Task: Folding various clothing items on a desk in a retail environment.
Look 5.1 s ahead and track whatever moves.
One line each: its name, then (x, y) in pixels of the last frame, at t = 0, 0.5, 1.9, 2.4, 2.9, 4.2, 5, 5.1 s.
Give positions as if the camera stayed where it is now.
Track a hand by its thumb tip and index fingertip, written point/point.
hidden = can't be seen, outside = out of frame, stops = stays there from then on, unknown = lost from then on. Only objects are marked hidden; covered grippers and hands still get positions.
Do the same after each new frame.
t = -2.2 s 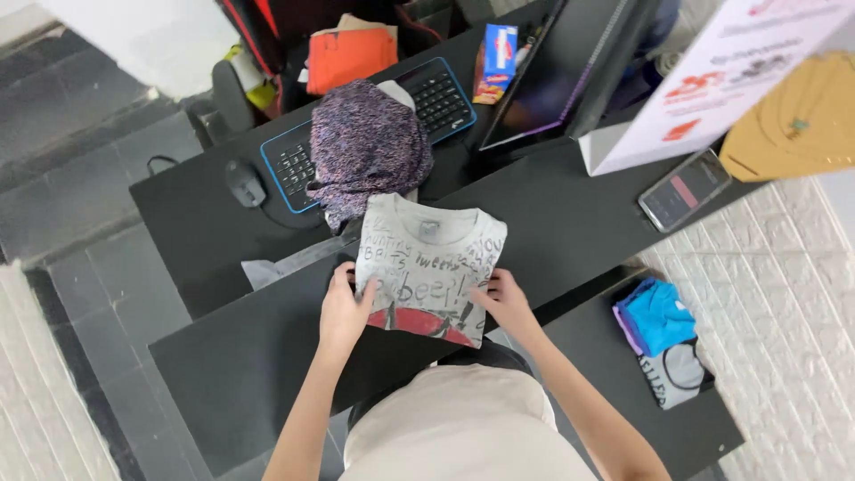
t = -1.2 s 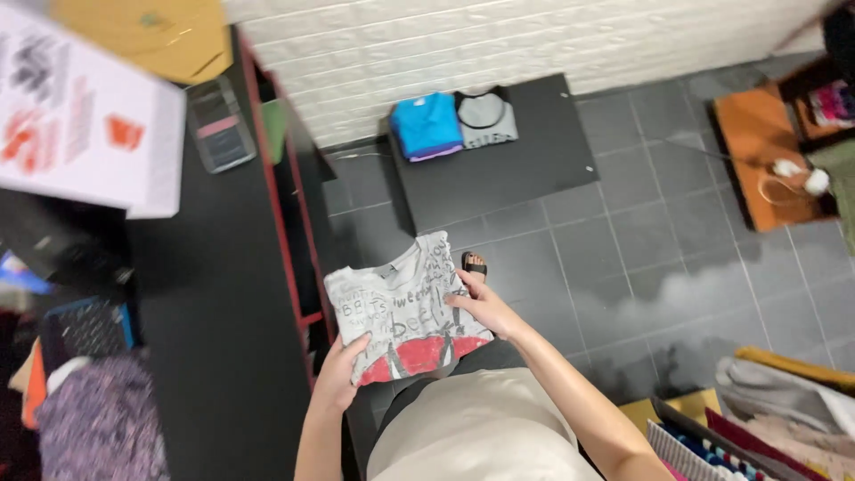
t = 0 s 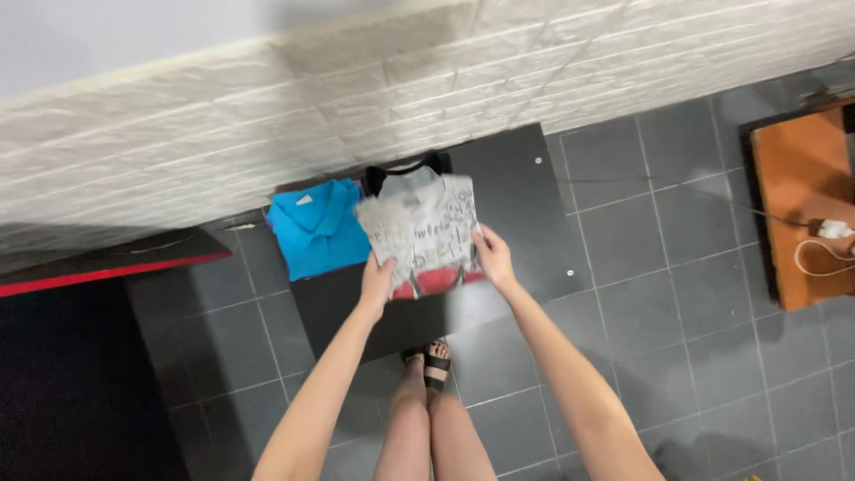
gray printed T-shirt: (422, 237) (409, 187) (292, 425) stops
left hand: (392, 256)/(378, 239) (384, 222)/(369, 204) outside outside outside outside outside outside
right hand: (473, 230)/(471, 223) (448, 201)/(454, 190) outside outside outside unknown

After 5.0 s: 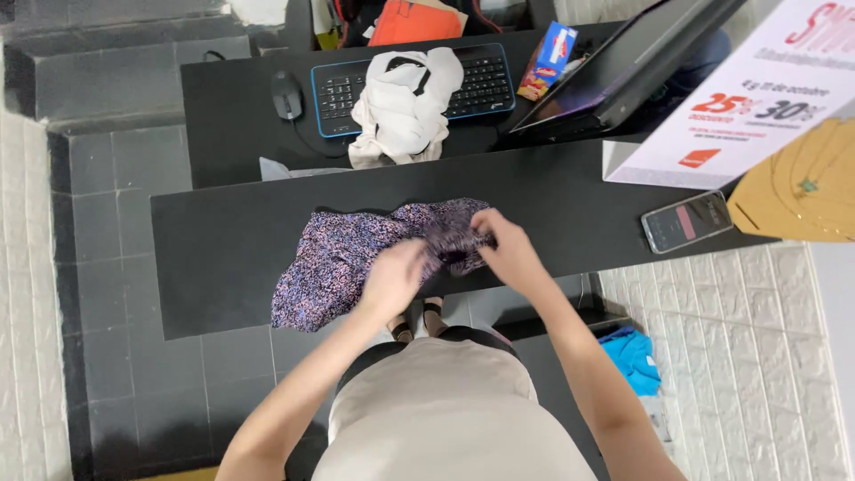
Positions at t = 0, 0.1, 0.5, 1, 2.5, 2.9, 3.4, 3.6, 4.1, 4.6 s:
purple floral sleeveless top: (367, 254) (399, 257) (425, 240) (417, 232) (476, 200) (481, 195) (541, 197) (677, 153) (448, 222) (388, 237)
left hand: (422, 259)/(423, 245) (401, 235)/(408, 218) (379, 214)/(395, 180) (299, 168)/(311, 152) (351, 92)/(358, 60) (391, 81)/(390, 68) (468, 146)/(523, 126) (493, 194)/(493, 273) (266, 273)/(281, 288) (213, 287)/(216, 294)
right hand: (486, 252)/(472, 225) (493, 243)/(490, 219) (569, 202)/(568, 179) (586, 234)/(585, 223) (741, 193)/(749, 169) (686, 188)/(766, 123) outside unknown

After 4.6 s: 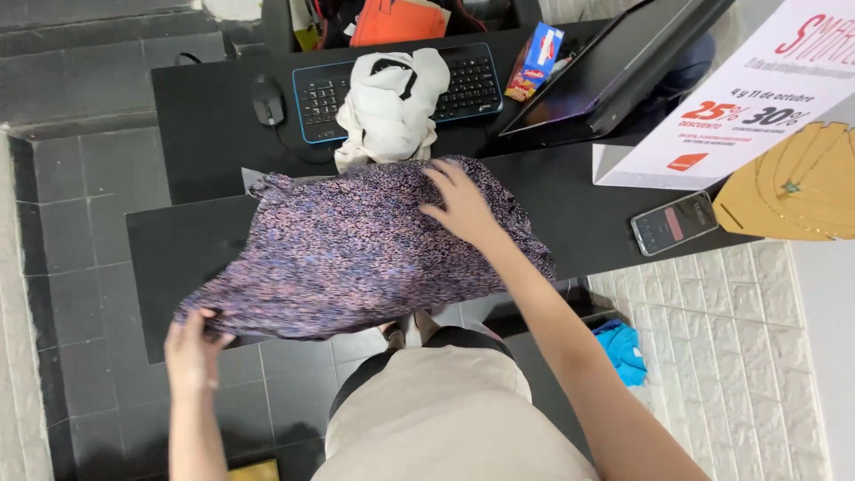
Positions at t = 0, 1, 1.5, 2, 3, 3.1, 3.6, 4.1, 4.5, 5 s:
purple floral sleeveless top: (381, 250) (333, 245) (312, 237) (146, 370) outside outside outside (140, 398) outside outside
left hand: (201, 311)/(204, 317) (474, 286)/(443, 266) (308, 303)/(294, 276) outside outside outside (185, 454)/(144, 463) outside outside outside
right hand: (420, 206)/(422, 169) (464, 243)/(440, 234) (442, 156)/(412, 146) (201, 228)/(165, 244) (0, 395)/outside outside outside outside (58, 303)/(44, 310) (42, 326)/(54, 319)

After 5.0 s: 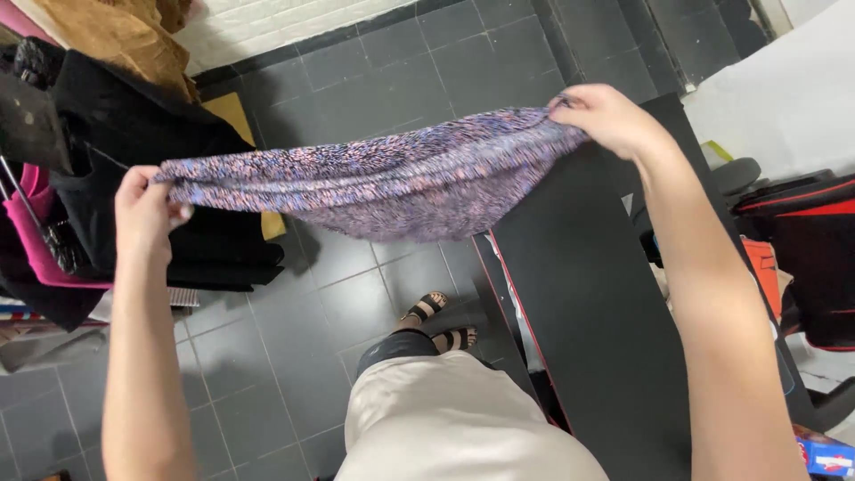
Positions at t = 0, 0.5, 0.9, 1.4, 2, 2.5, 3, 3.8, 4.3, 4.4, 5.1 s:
purple floral sleeveless top: (394, 180) (431, 48) (585, 215) (602, 278) (608, 310) (599, 305) (597, 324) (594, 331) (596, 331) (600, 337) (610, 323)
left hand: (170, 169)/(165, 177) (162, 75)/(139, 78) (422, 335)/(435, 324) (527, 455)/(519, 444) (599, 329)/(626, 301) (613, 366)/(637, 354) (634, 411)/(645, 418) (685, 382)/(684, 386) (687, 388)/(701, 405) (700, 400)/(713, 411) (621, 231)/(638, 194)
right hand: (552, 112)/(550, 115) (739, 26)/outside (802, 221)/(794, 185) (801, 350)/(797, 318) (654, 423)/(677, 430) (620, 445)/(631, 450) (621, 463)/(634, 468) outside outside outside (692, 413)/(731, 430)

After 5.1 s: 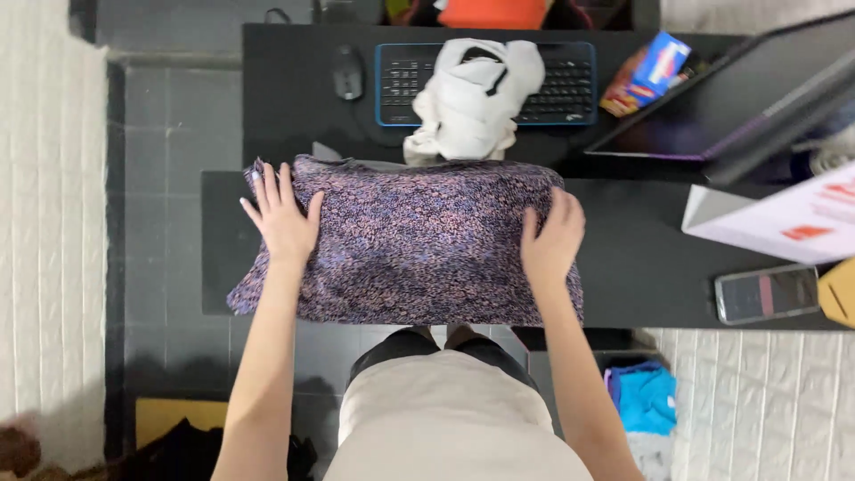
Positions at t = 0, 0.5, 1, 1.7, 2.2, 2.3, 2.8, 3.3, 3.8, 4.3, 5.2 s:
left hand: (326, 193)/(289, 164) (277, 202)/(264, 193) (363, 210)/(339, 174) (310, 279)/(297, 253) (351, 317)/(373, 307) (354, 323)/(376, 314) (358, 333)/(371, 325) (355, 290)/(360, 283) (354, 283)/(347, 275) (320, 299)/(312, 298) (373, 297)/(354, 260)
right hand: (527, 212)/(554, 189) (549, 187)/(558, 182) (470, 212)/(493, 179) (540, 301)/(541, 303) (521, 324)/(558, 308) (521, 326)/(551, 310) (551, 379)/(560, 364) (585, 281)/(583, 272) (575, 254)/(571, 249) (565, 250)/(566, 240) (514, 284)/(535, 250)

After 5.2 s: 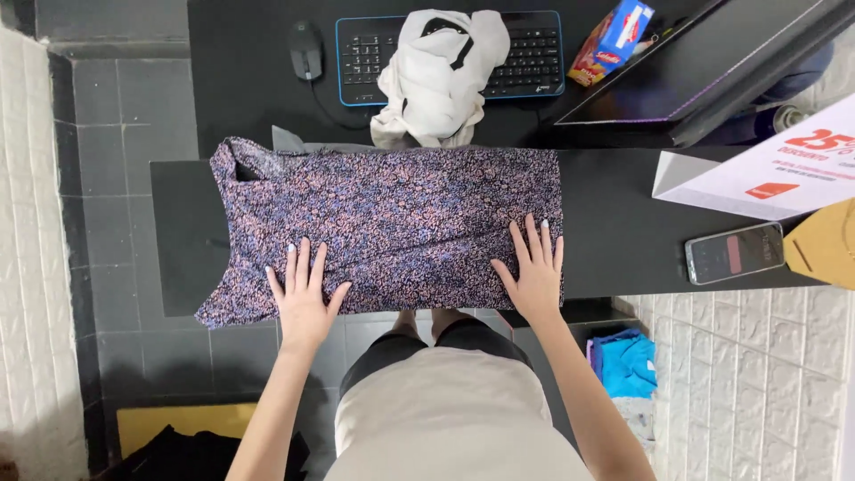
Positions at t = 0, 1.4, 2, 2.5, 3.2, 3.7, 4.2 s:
purple floral sleeveless top: (394, 234) (409, 210) (396, 239) (384, 242) (383, 239) (334, 247) (328, 245)
left hand: (349, 282)/(325, 245) (391, 138)/(386, 125) (335, 225)/(345, 197) (224, 210)/(223, 191) (419, 265)/(425, 233) (403, 219)/(426, 222) (368, 214)/(359, 214)
right hand: (493, 257)/(512, 221) (512, 130)/(504, 111) (535, 233)/(528, 219) (543, 235)/(531, 223) (520, 232)/(541, 233) (409, 254)/(416, 222) (363, 305)/(361, 256)

